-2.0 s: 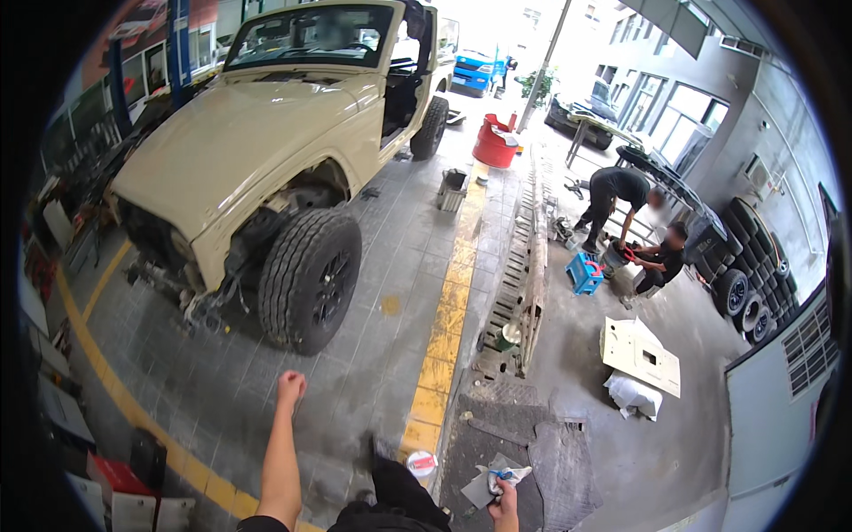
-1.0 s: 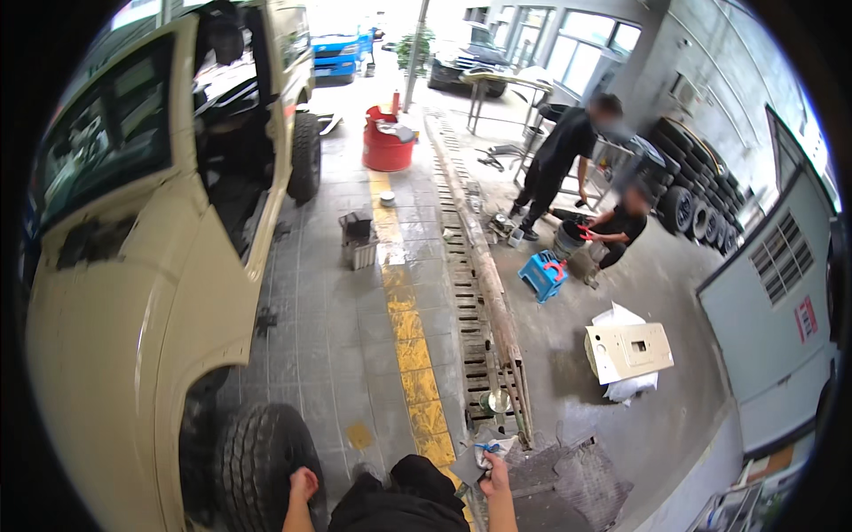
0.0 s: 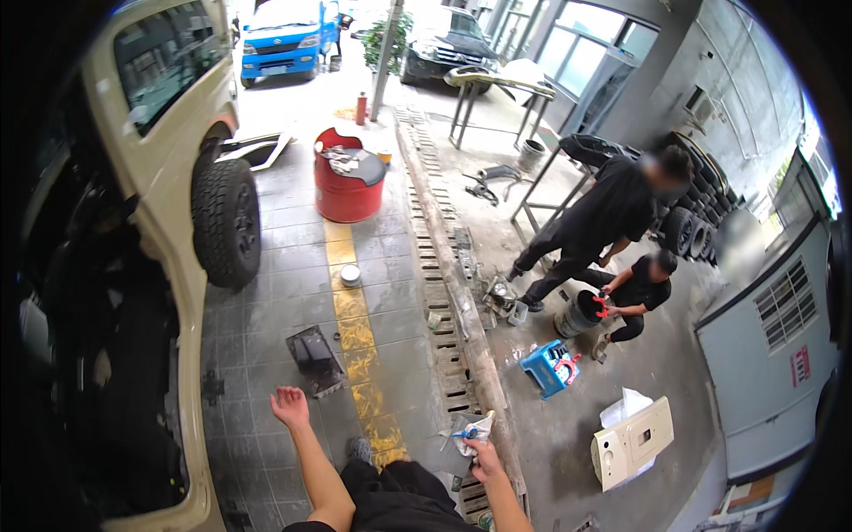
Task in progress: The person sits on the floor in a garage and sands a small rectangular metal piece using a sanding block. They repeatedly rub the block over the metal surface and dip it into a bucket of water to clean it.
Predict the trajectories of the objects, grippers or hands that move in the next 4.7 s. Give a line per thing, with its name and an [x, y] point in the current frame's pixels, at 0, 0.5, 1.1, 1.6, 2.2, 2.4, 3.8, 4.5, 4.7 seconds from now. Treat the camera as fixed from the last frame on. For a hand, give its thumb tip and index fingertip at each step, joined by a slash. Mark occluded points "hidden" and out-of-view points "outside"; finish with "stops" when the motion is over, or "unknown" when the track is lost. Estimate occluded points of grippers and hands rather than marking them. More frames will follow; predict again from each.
white work gloves with blue cuffs: [475, 431] [489, 312] [489, 211] [511, 198] [501, 156] [501, 147] [520, 123] [523, 184] [528, 177]
metal putty knife with handle: hidden hidden hidden hidden hidden hidden [522, 119] [519, 143] [521, 144]
rectangular metal scraper: [454, 444] [472, 313] [473, 212] [496, 195] [495, 155] [495, 145] [522, 123] [522, 147] [524, 148]
yellow plastic spreader: hidden hidden hidden hidden hidden hidden [511, 142] [510, 164] [513, 166]
left hand: [271, 397]/[278, 392] [286, 302]/[295, 297] [336, 262]/[339, 263] [421, 155]/[421, 156] [434, 152]/[430, 162] [439, 142]/[435, 150] [521, 118]/[522, 123] [521, 143]/[522, 147] [524, 145]/[525, 148]
right hand: [465, 440]/[466, 434] [481, 310]/[483, 309] [483, 202]/[485, 204] [505, 188]/[508, 191] [498, 149]/[499, 152] [498, 140]/[499, 142] [524, 119]/[522, 119] [526, 180]/[522, 183] [530, 172]/[528, 177]

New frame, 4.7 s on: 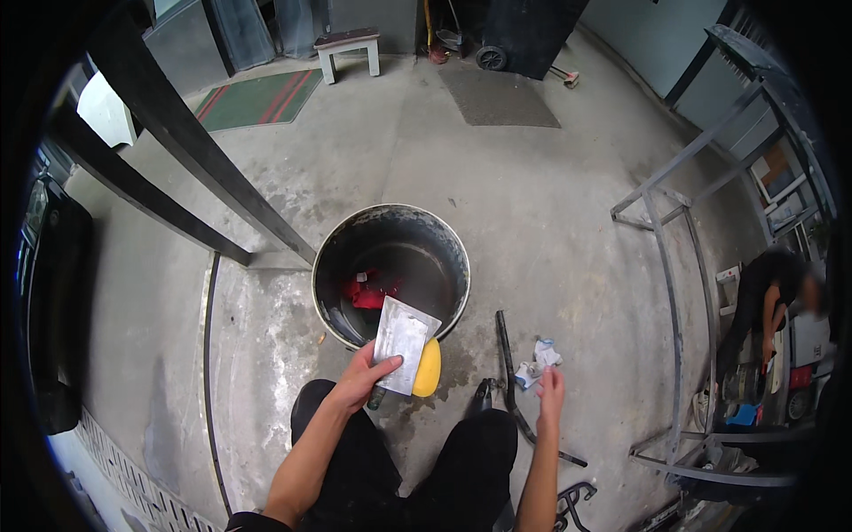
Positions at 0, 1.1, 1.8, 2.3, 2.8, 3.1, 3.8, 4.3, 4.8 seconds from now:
metal putty knife with handle: [391, 364] [398, 346] [297, 302] [307, 295] [294, 310] [293, 310] [309, 302] [315, 280] [344, 255]
rectangular metal scraper: [405, 342] [431, 353] [471, 371] stops
yellow plastic spreader: [427, 368] [486, 351] stops
left hand: [409, 358]/[412, 340] [404, 365]/[394, 358] [310, 314]/[312, 313] [325, 321]/[325, 321] [312, 339]/[311, 339] [311, 338]/[310, 337] [323, 334]/[323, 329] [329, 309]/[330, 310] [358, 282]/[360, 290]
right hand: [555, 372]/[552, 372] [449, 357]/[443, 352] [403, 287]/[403, 278] [439, 290]/[441, 286] [431, 296]/[431, 291] [434, 305]/[434, 300] [419, 313]/[419, 309] [411, 289]/[416, 278] [425, 260]/[422, 263]

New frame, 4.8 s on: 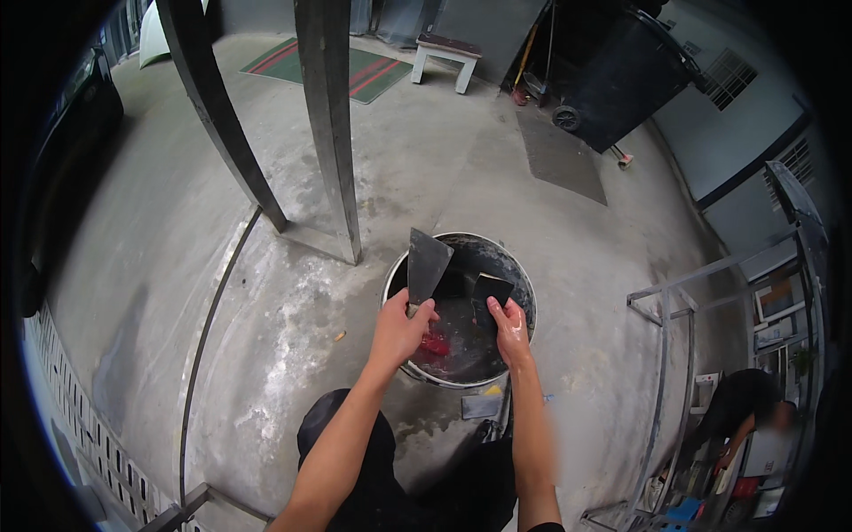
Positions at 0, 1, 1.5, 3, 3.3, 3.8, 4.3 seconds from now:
metal putty knife with handle: [425, 270] [497, 331] [516, 341] [518, 347] stops
black sanding block: [493, 289] [534, 329] [528, 364] [522, 371] [528, 365] [527, 359] [523, 366]
left hand: [432, 303]/[428, 310] [489, 354]/[481, 359] [495, 357]/[481, 349] [492, 371]/[473, 360] [495, 366]/[476, 357] stops
right hand: [490, 298]/[485, 300] [535, 329]/[534, 322] [515, 364]/[525, 350] [505, 381]/[506, 363] [510, 374]/[511, 356] [509, 371]/[512, 349] [504, 374]/[508, 355]

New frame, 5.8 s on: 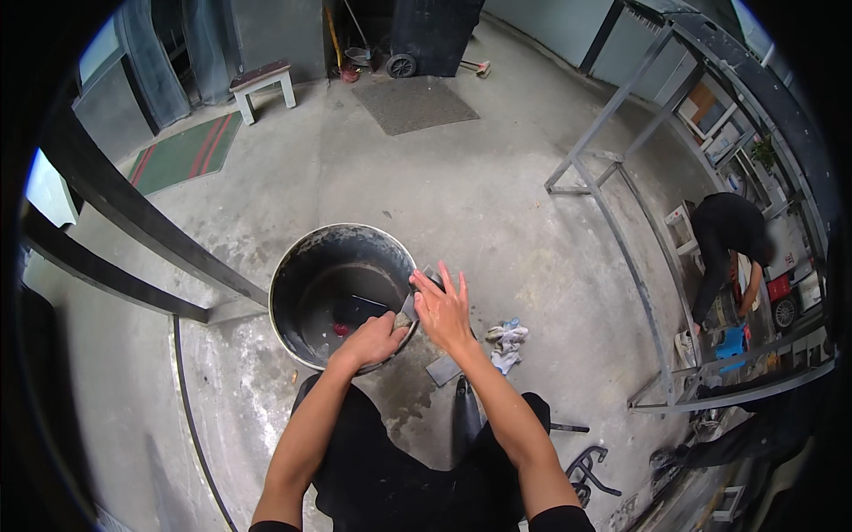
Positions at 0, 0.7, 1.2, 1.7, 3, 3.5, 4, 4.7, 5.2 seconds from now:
metal putty knife with handle: [414, 301] [411, 303] [401, 317] [404, 315] [421, 303] [422, 307] [398, 323] [406, 304] [407, 303]
black sanding block: [433, 283] [418, 320] [428, 301] [431, 292] [422, 320] [426, 319] [437, 304] [409, 329] [412, 321]
left hand: [406, 331]/[391, 329] [391, 345]/[374, 344] [397, 340]/[376, 343] [400, 341]/[381, 339] [394, 340]/[380, 339] [393, 346]/[378, 344] [400, 342]/[383, 342] [380, 344]/[368, 343] [378, 346]/[362, 344]
right hand: [418, 304]/[413, 285] [401, 335]/[397, 313] [411, 309]/[413, 287] [412, 303]/[415, 281] [391, 318]/[412, 288] [377, 333]/[404, 293] [388, 307]/[413, 273] [360, 350]/[382, 306] [363, 346]/[383, 301]

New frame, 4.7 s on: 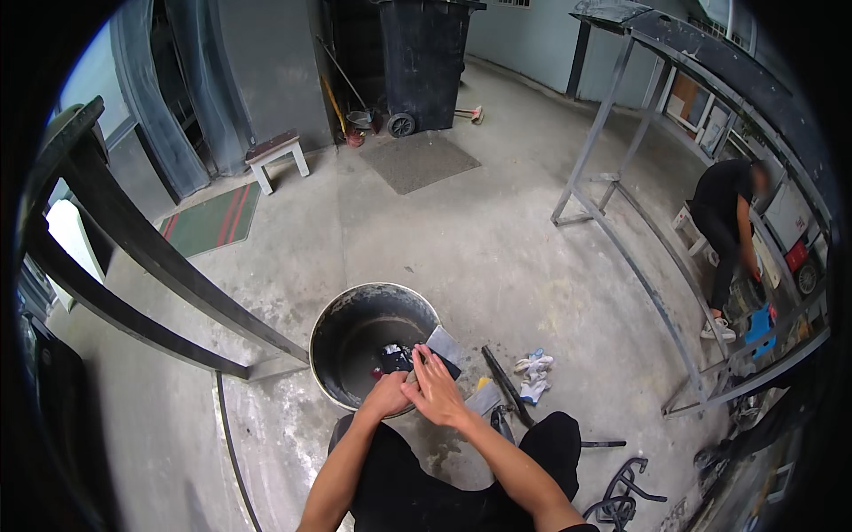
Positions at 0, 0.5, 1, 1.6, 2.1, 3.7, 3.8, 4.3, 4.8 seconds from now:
metal putty knife with handle: [441, 346] [441, 345] [426, 352] stops
black sanding block: [445, 366] [446, 359] [459, 352] [458, 362] [455, 354] [447, 376] [447, 376] [448, 371] [449, 360]
right hand: [403, 387]/[419, 348] [405, 384]/[420, 344] [414, 366]/[437, 330] [411, 367]/[440, 338] [414, 334]/[453, 321] [449, 348]/[448, 361] [448, 349]/[448, 364] [453, 344]/[459, 355] [452, 336]/[458, 347]

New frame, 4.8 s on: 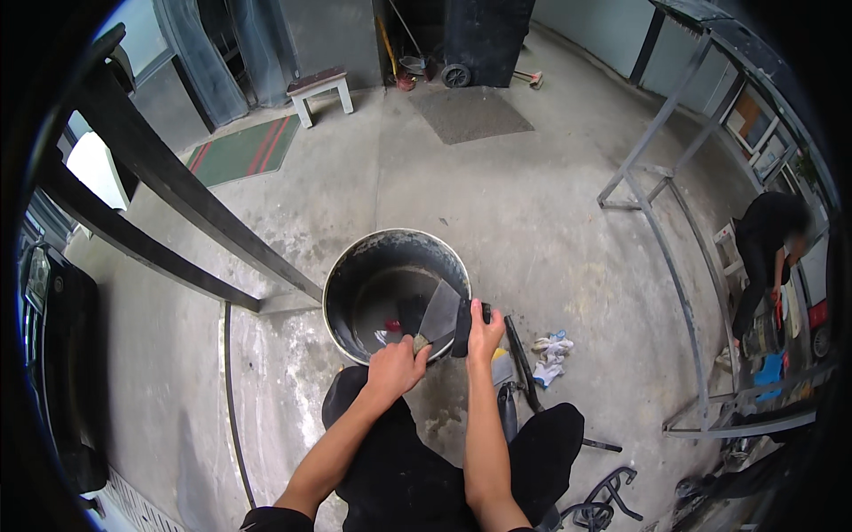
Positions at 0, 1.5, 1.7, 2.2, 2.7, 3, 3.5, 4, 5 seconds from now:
black sanding block: [465, 327] [464, 337] [457, 347] [463, 332] [466, 327] [465, 326] [467, 330] [458, 350] [465, 366]
right hand: [473, 302]/[476, 315] [467, 307]/[468, 328] [462, 310]/[464, 331] [467, 307]/[468, 326] [470, 304]/[468, 324] [469, 299]/[473, 316] [468, 305]/[470, 324] [462, 312]/[470, 335] [464, 335]/[470, 349]

